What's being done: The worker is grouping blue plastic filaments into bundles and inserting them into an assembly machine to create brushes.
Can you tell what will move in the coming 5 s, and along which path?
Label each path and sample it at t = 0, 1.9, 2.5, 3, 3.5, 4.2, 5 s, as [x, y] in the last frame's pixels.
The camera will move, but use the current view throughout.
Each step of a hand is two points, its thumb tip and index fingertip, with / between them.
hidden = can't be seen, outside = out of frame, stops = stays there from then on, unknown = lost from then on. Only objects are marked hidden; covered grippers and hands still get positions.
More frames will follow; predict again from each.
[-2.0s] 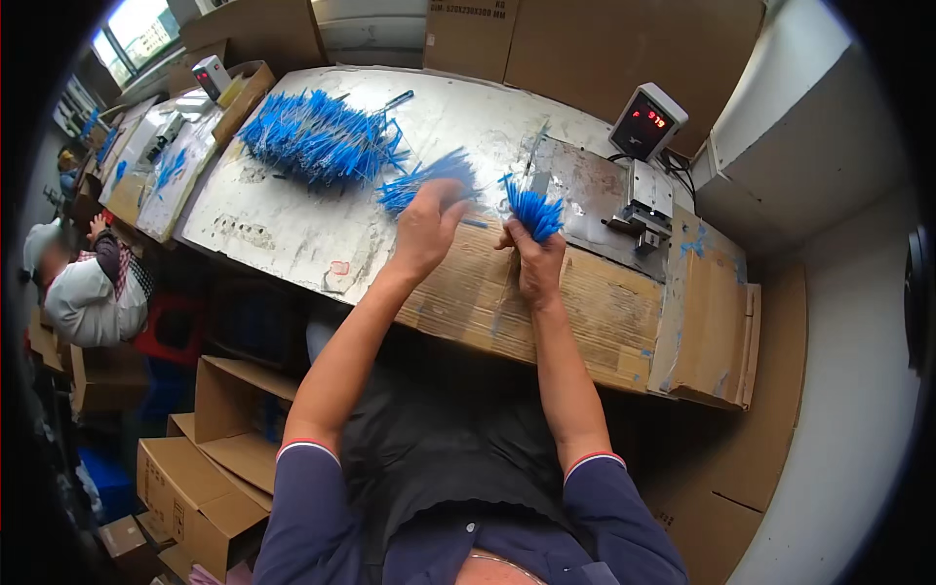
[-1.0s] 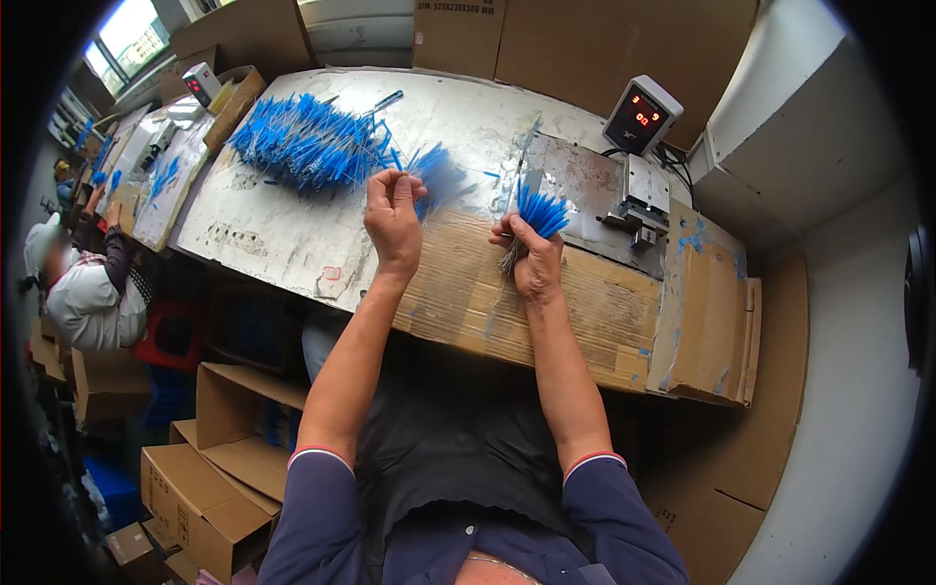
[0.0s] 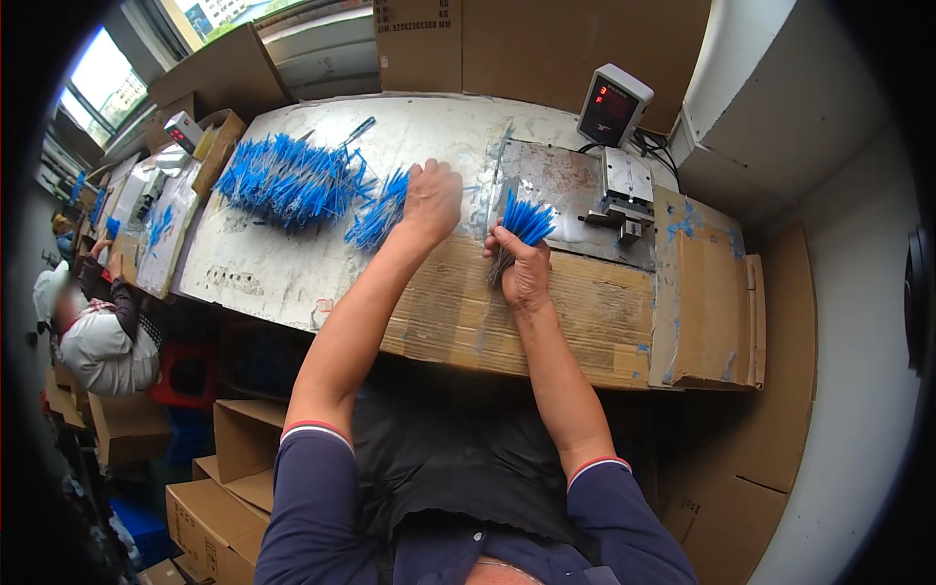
thick bundle of blue-tipped filaments: [522, 228] [491, 236] [498, 242] [521, 229] [511, 229] stops
small handful of blue-tipped filaments: hidden hidden hidden hidden hidden [365, 182] [385, 198]
left hand: [453, 188]/[454, 184] [458, 213]/[468, 192] [513, 249]/[514, 219] [401, 218]/[389, 200] [387, 214]/[374, 200] [369, 195]/[360, 188] [399, 209]/[388, 200]
right hand: [500, 228]/[502, 222] [467, 245]/[467, 229] [464, 252]/[464, 244] [493, 227]/[494, 223] [488, 227]/[488, 227] stops

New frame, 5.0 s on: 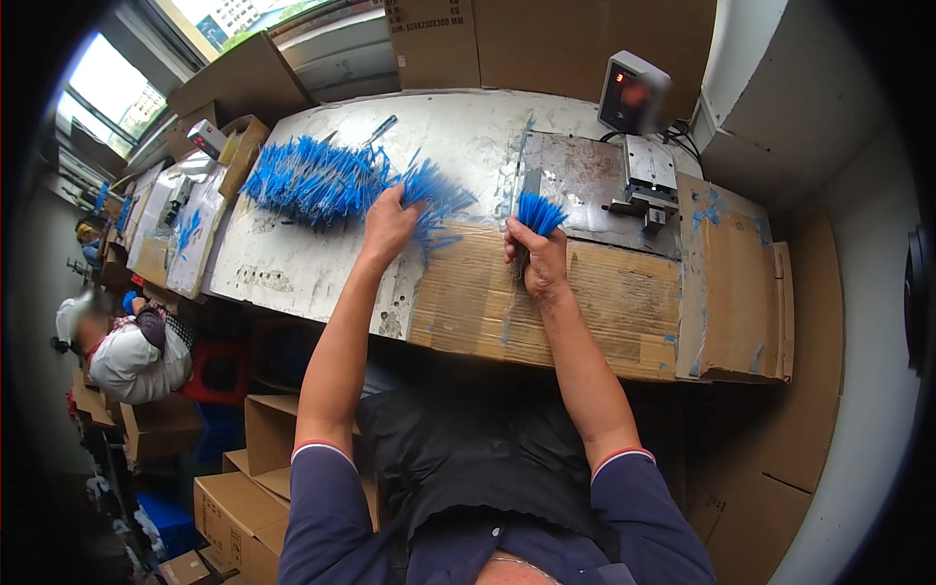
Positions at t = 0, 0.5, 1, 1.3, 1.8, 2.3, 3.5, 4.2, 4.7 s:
thick bundle of blue-tipped filaments: [537, 221] [538, 220] [549, 219] [547, 217] [583, 217] [515, 257] [481, 288] [566, 268] [560, 222]
small handful of blue-tipped filaments: [411, 195] [372, 171] [461, 205] [496, 224] [475, 218] [468, 208] [471, 222] [469, 224] [488, 213]
left hand: [425, 204]/[415, 197] [394, 172]/[396, 169] [471, 204]/[478, 206] [506, 225]/[512, 228] [483, 209]/[492, 209] [479, 203]/[488, 201] [469, 204]/[481, 207] [467, 203]/[479, 210] [502, 215]/[504, 215]
right hand: [512, 220]/[513, 220] [511, 220]/[513, 219] [520, 215]/[520, 212] [518, 214]/[518, 211] [562, 213]/[562, 214] [506, 272]/[505, 258] [477, 279]/[469, 268] [530, 256]/[535, 248] [527, 214]/[542, 200]

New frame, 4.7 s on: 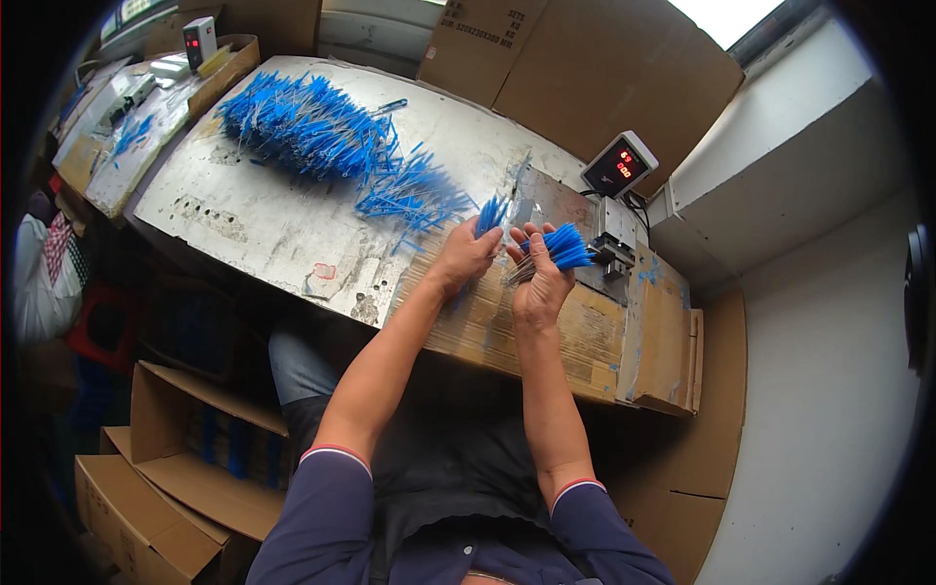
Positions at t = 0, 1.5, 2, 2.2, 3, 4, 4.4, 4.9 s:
thick bundle of blue-tipped filaments: [559, 250] [525, 299] [531, 234] [534, 237] [531, 236] [530, 240] [542, 238] [559, 249]
small handful of blue-tipped filaments: [486, 224] [467, 216] [492, 228] [495, 229] [483, 226] [498, 227] [504, 223] [473, 235]
left hand: [501, 229]/[499, 230] [479, 208]/[485, 215] [510, 243]/[509, 236] [513, 245]/[509, 239] [501, 238]/[501, 237] [494, 240]/[491, 228] [497, 238]/[497, 234] [478, 217]/[479, 225]
right hand: [534, 236]/[545, 227] [484, 281]/[489, 274] [506, 230]/[514, 226] [510, 231]/[517, 228] [513, 229]/[515, 232] [499, 234]/[506, 229] [519, 228]/[521, 231] [546, 233]/[541, 231]

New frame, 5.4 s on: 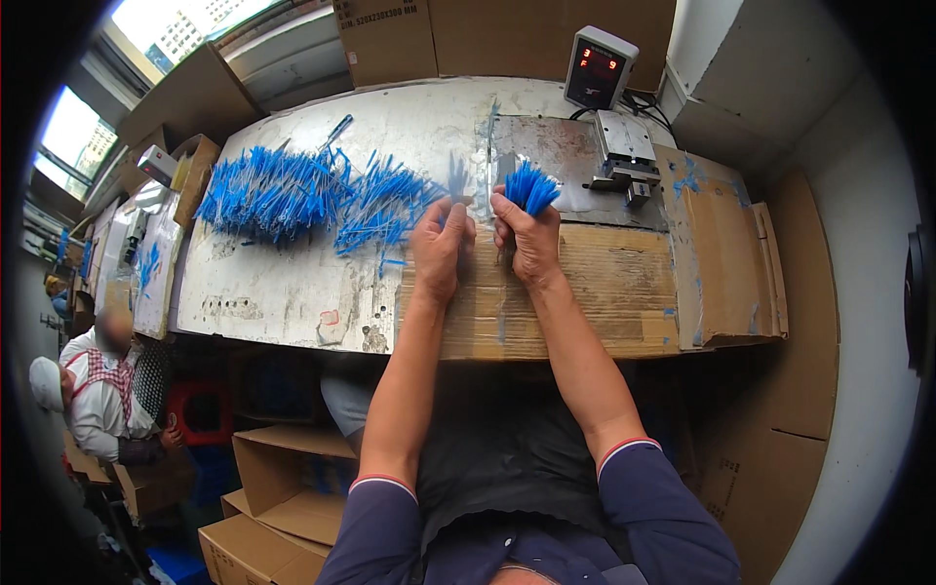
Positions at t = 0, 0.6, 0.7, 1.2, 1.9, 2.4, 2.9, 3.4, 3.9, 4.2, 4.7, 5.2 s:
thick bundle of blue-tipped filaments: [528, 196] [533, 193] [540, 194] [546, 195] [569, 197] [548, 191] [555, 190] [547, 191] [497, 212] [507, 198] stops
small handful of blue-tipped filaments: [456, 197] [477, 200] [476, 200] [479, 203] [457, 206] [401, 248] [260, 421] [278, 380] [438, 232] [456, 210] [446, 209] [471, 221]
left hand: [458, 204]/[467, 202] [474, 212]/[487, 214] [472, 210]/[486, 214] [479, 215]/[483, 221] [474, 213]/[475, 220] [418, 247]/[422, 256] [260, 413]/[269, 413] [271, 389]/[289, 373] [428, 241]/[451, 247] [458, 220]/[475, 231] [449, 219]/[461, 216] [476, 223]/[477, 215]
right hand: [498, 196]/[500, 192] [503, 195]/[504, 192] [508, 193]/[509, 190] [512, 191]/[517, 193] [539, 184]/[546, 188] [524, 186]/[527, 178] [523, 188]/[522, 182] [521, 192]/[522, 198] [467, 224]/[471, 218] [475, 204]/[479, 205] [487, 198]/[490, 198] [482, 206]/[486, 210]

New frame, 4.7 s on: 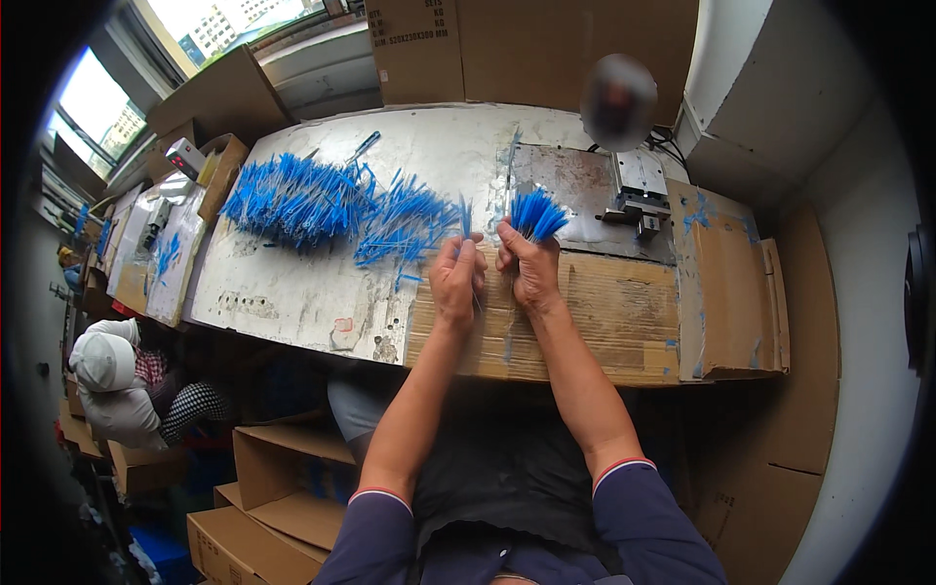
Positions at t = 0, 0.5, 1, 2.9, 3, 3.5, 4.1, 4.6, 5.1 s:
thick bundle of blue-tipped filaments: [532, 221] [529, 225] [531, 227] [580, 228] [557, 225] [481, 215] [520, 207] stops
small handful of blue-tipped filaments: [467, 231] [489, 244] [477, 247] [464, 246] [460, 248] [462, 259] [474, 254] [484, 254] [482, 258]
left hand: [469, 240]/[480, 239] [493, 246]/[495, 238] [484, 244]/[486, 248] [477, 243]/[478, 248] [472, 241]/[473, 245] [456, 235]/[466, 237] [470, 239]/[484, 237] [480, 244]/[494, 242] [480, 244]/[490, 245]
right hand: [506, 224]/[509, 223] [500, 231]/[503, 234] [506, 229]/[508, 229] [552, 218]/[544, 226] [536, 223]/[534, 231] [495, 230]/[503, 227] [496, 219]/[492, 210] stops

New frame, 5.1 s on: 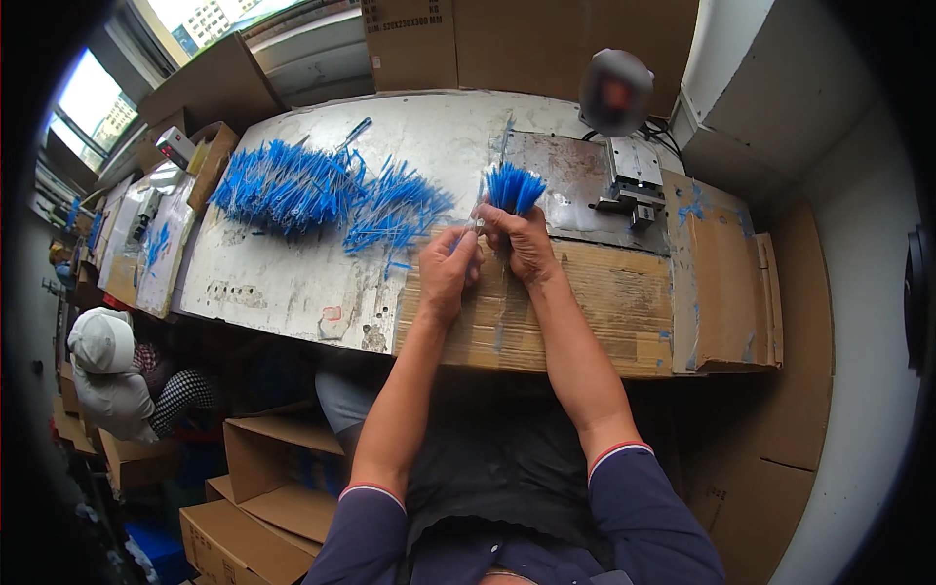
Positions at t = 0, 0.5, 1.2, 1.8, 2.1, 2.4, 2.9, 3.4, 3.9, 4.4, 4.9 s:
thick bundle of blue-tipped filaments: [512, 195] [519, 195] [520, 196] [526, 196] [524, 198] [525, 197] [543, 196] [518, 198] [526, 201] [551, 197] [550, 194]
small handful of blue-tipped filaments: [472, 246] [472, 253] [480, 267] [476, 254] [476, 257] [472, 256] [481, 242] [478, 256] [470, 253] [501, 246] [501, 241]
few thin stray filaments: hidden hidden [434, 243] [440, 271] [442, 271] [438, 273] [411, 281] [457, 220] [338, 249] [270, 367] [280, 399]
left hand: [471, 232]/[481, 233] [463, 230]/[476, 230] [438, 218]/[445, 221] [469, 259]/[468, 255] [469, 264]/[467, 259] [461, 263]/[462, 263] [427, 267]/[428, 270] [473, 210]/[472, 210] [353, 229]/[350, 230] [261, 357]/[264, 357] [260, 385]/[269, 374]
right hand: [484, 206]/[487, 199] [491, 203]/[488, 204] [492, 208]/[491, 209] [496, 202]/[495, 201] [493, 204]/[491, 203] [495, 201]/[494, 199] [513, 192]/[511, 195] [487, 208]/[490, 205] [499, 201]/[498, 201] [526, 198]/[523, 198] [525, 195]/[520, 194]

